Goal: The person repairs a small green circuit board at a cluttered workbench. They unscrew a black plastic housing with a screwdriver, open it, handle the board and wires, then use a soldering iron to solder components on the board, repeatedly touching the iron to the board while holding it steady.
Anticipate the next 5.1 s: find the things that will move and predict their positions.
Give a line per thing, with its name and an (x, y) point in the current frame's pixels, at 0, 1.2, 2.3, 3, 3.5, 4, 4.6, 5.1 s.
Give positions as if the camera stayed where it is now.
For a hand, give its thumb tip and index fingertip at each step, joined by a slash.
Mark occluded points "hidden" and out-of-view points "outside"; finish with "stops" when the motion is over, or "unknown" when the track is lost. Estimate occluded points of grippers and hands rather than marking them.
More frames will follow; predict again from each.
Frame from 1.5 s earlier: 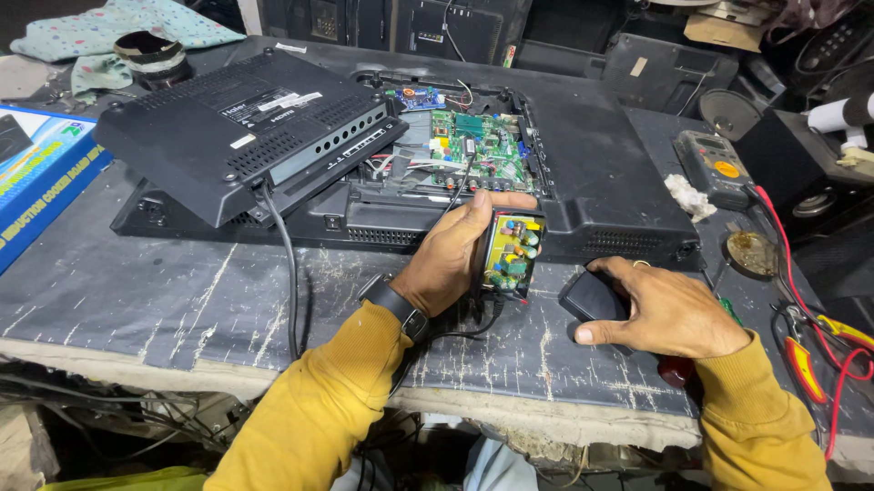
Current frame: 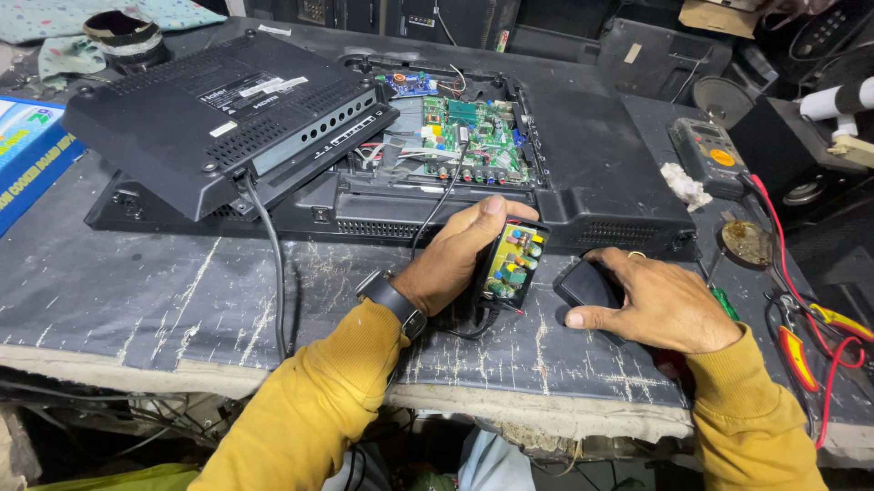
black plastic adapter housing: (508, 265) (508, 287) (523, 248) (520, 243) (510, 279) (535, 300) stops
small green circuit board with wires: (513, 263) (526, 280) (550, 293) (563, 286) (559, 291) (571, 293) stops
left hand: (498, 197)/(536, 219) (530, 228)/(554, 235) (548, 256)/(544, 219) (526, 237)/(537, 209) (539, 252)/(524, 204) (561, 255)/(550, 252) (565, 262)/(542, 248) (563, 260)/(538, 253)
right hand: (563, 321)/(591, 254) (535, 302)/(534, 278) (559, 309)/(557, 290) (563, 281)/(565, 270) (567, 276)/(559, 264) (572, 267)/(557, 255) stops

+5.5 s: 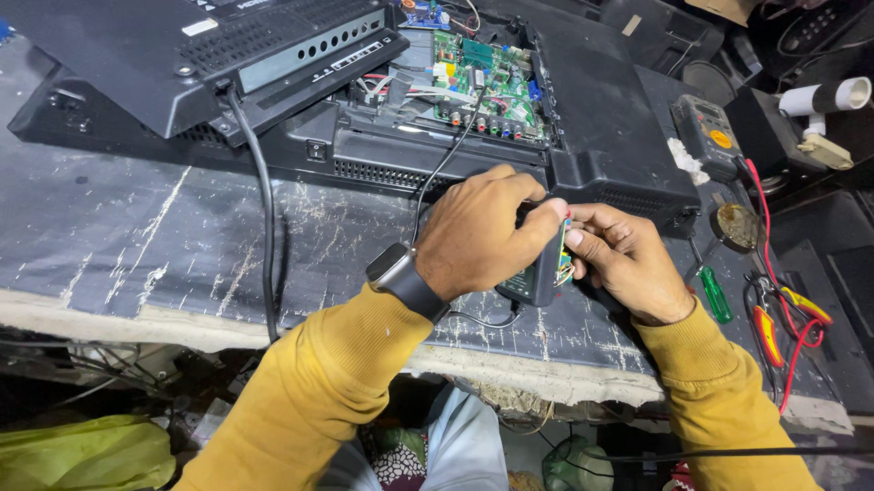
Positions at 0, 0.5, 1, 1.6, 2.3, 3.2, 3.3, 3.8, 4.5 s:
black plastic adapter housing: (537, 266) (532, 236) (528, 227) (507, 218) (542, 229) (534, 214) (510, 219) (501, 230) (504, 283)
small green circuit board with wires: (564, 256) (558, 254) (566, 233) (548, 247) (551, 316) (532, 294) (527, 290) (504, 295) (546, 280)
light grey insulating sheet: hidden hidden hidden hidden (597, 233) (571, 216) (581, 258) (600, 337) (600, 337)
left hand: (555, 209)/(538, 205) (563, 242)/(554, 184) (532, 234)/(542, 161) (521, 218)/(503, 199) (546, 290)/(582, 155) (539, 272)/(548, 168) (536, 260)/(537, 162) (524, 261)/(506, 208) (531, 254)/(460, 253)
right hand: (571, 235)/(555, 218) (579, 233)/(569, 207) (575, 242)/(602, 207) (565, 252)/(575, 232) (548, 260)/(550, 227) (571, 229)/(568, 229) (572, 229)/(569, 228) (600, 230)/(595, 230) (592, 268)/(585, 248)

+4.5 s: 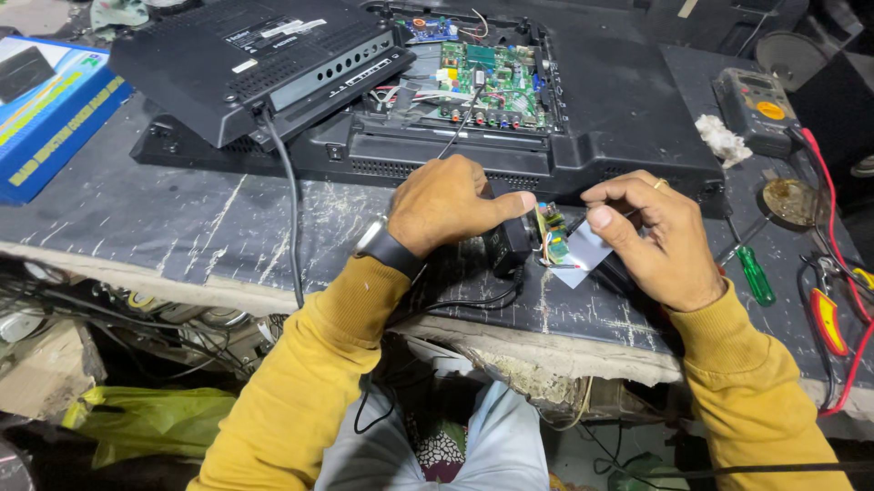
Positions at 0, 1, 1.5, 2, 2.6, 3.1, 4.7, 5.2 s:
black plastic adapter housing: (508, 239) (514, 201) (539, 198) (534, 211) (536, 215) (532, 220) (535, 229) (524, 218)
small green circuit board with wires: (552, 233) (549, 235) (546, 251) (519, 247) (520, 252) hidden hidden hidden
left hand: (530, 206)/(466, 213) (532, 217)/(496, 209) (532, 204)/(545, 158) (521, 192)/(532, 176) (510, 194)/(514, 196) (535, 248)/(526, 227) (523, 230)/(515, 229) (510, 233)/(496, 233)
right hand: (595, 215)/(592, 198) (604, 184)/(591, 196) (590, 198)/(583, 192) (568, 229)/(557, 176) (551, 251)/(547, 184) (543, 252)/(545, 188) (547, 271)/(552, 194) unknown

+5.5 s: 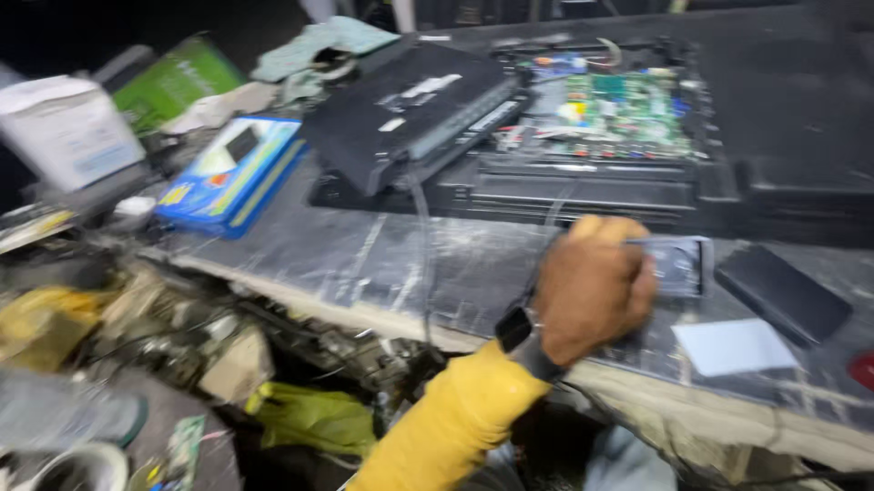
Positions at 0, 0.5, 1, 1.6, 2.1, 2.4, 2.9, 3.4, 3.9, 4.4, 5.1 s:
black plastic adapter housing: (669, 266) (678, 276) (652, 284) (655, 278) (665, 278) (682, 268) (673, 261) (674, 264) (675, 264) (677, 266) (674, 272)
yellow-handled soldering iron: hidden outside outside outside outside outside (871, 384) (855, 363) outside outside outside
left hand: (650, 269)/(638, 273) (651, 276)/(650, 272) (628, 290)/(620, 282) (632, 281)/(627, 270) (636, 280)/(636, 270) (652, 271)/(647, 264) (655, 265)/(647, 264) (653, 268)/(643, 270) (654, 270)/(644, 270) (656, 275)/(641, 275) (652, 288)/(641, 283)

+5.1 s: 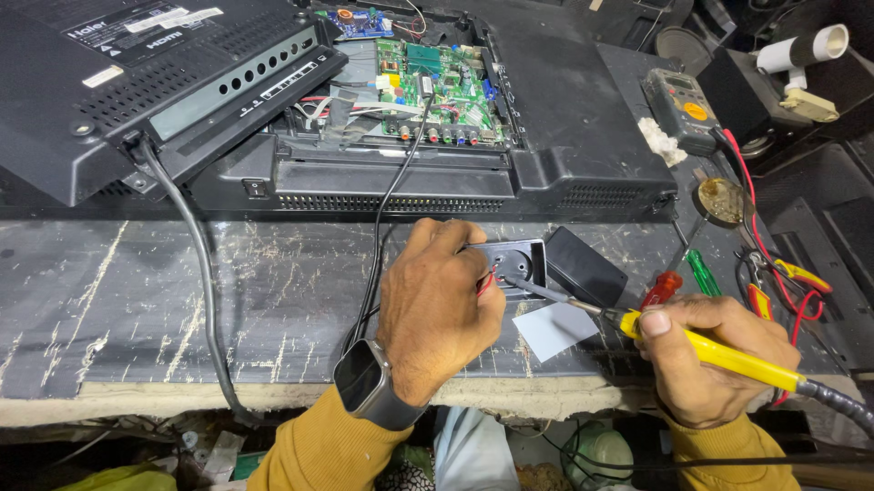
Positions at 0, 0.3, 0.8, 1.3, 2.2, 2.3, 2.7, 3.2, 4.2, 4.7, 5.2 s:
black plastic adapter housing: (509, 270) (510, 271) (511, 270) (510, 272) (489, 283) (489, 283) (489, 283) (489, 283) (499, 271) (506, 305) (512, 284)
small green circuit board with wires: hidden hidden hidden hidden (410, 316) (414, 317) (429, 363) (394, 309) (402, 291) (424, 261) (518, 232)
yellow-handled soldering iron: (662, 336) (660, 333) (659, 331) (677, 340) outside outside (738, 451) hidden hidden hidden hidden
left hand: (491, 289)/(479, 283) (492, 290)/(481, 282) (492, 293)/(483, 282) (488, 292)/(478, 285) (442, 298)/(438, 298) (449, 294)/(444, 296) (448, 310)/(446, 303) (364, 301)/(371, 289) (400, 320)/(378, 217) (413, 213)/(418, 189) (571, 179)/(535, 219)
right hand: (654, 310)/(663, 322) (648, 309)/(661, 321) (646, 310)/(660, 317) (683, 321)/(686, 319) outside outside (732, 442)/(701, 419) (710, 394)/(716, 383) (499, 316)/(497, 236) (514, 353)/(503, 273) (560, 251)/(605, 179)

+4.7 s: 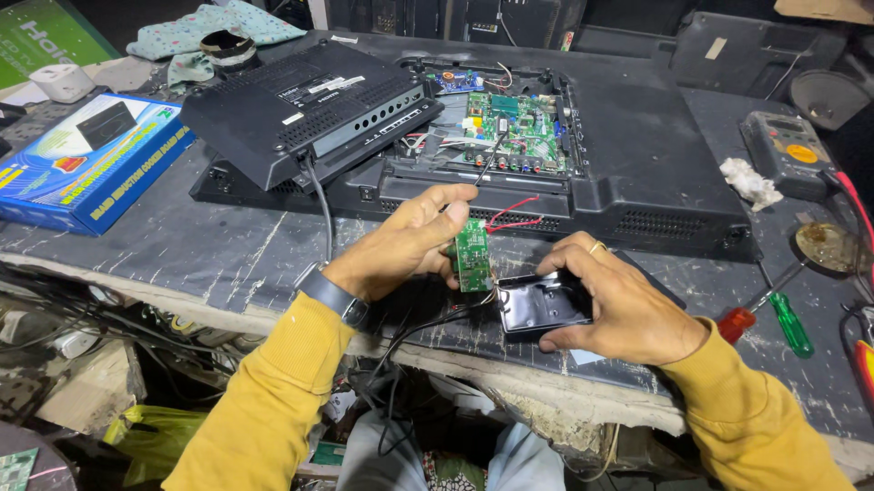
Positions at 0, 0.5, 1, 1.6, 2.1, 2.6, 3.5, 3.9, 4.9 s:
black plastic adapter housing: (542, 303) (534, 276) stops
small green circuit board with wires: (472, 255) (560, 240) (569, 231) (566, 230) (565, 235) (561, 239) (558, 238) (567, 230) (558, 241)
left hand: (462, 210)/(477, 200) (605, 192)/(580, 232) (586, 153)/(575, 184) (533, 250)/(520, 229) (532, 250)/(520, 235) (528, 251)/(518, 237) (523, 255)/(520, 241) (511, 264)/(508, 253) (169, 251)/(166, 249)
right hand: (547, 349)/(542, 274) (594, 256)/(629, 190) (575, 253)/(590, 201) (569, 259)/(592, 210) (565, 265)/(593, 219) (562, 269)/(590, 223) (558, 270)/(589, 223) (563, 259)/(591, 209) (559, 268)/(579, 219)

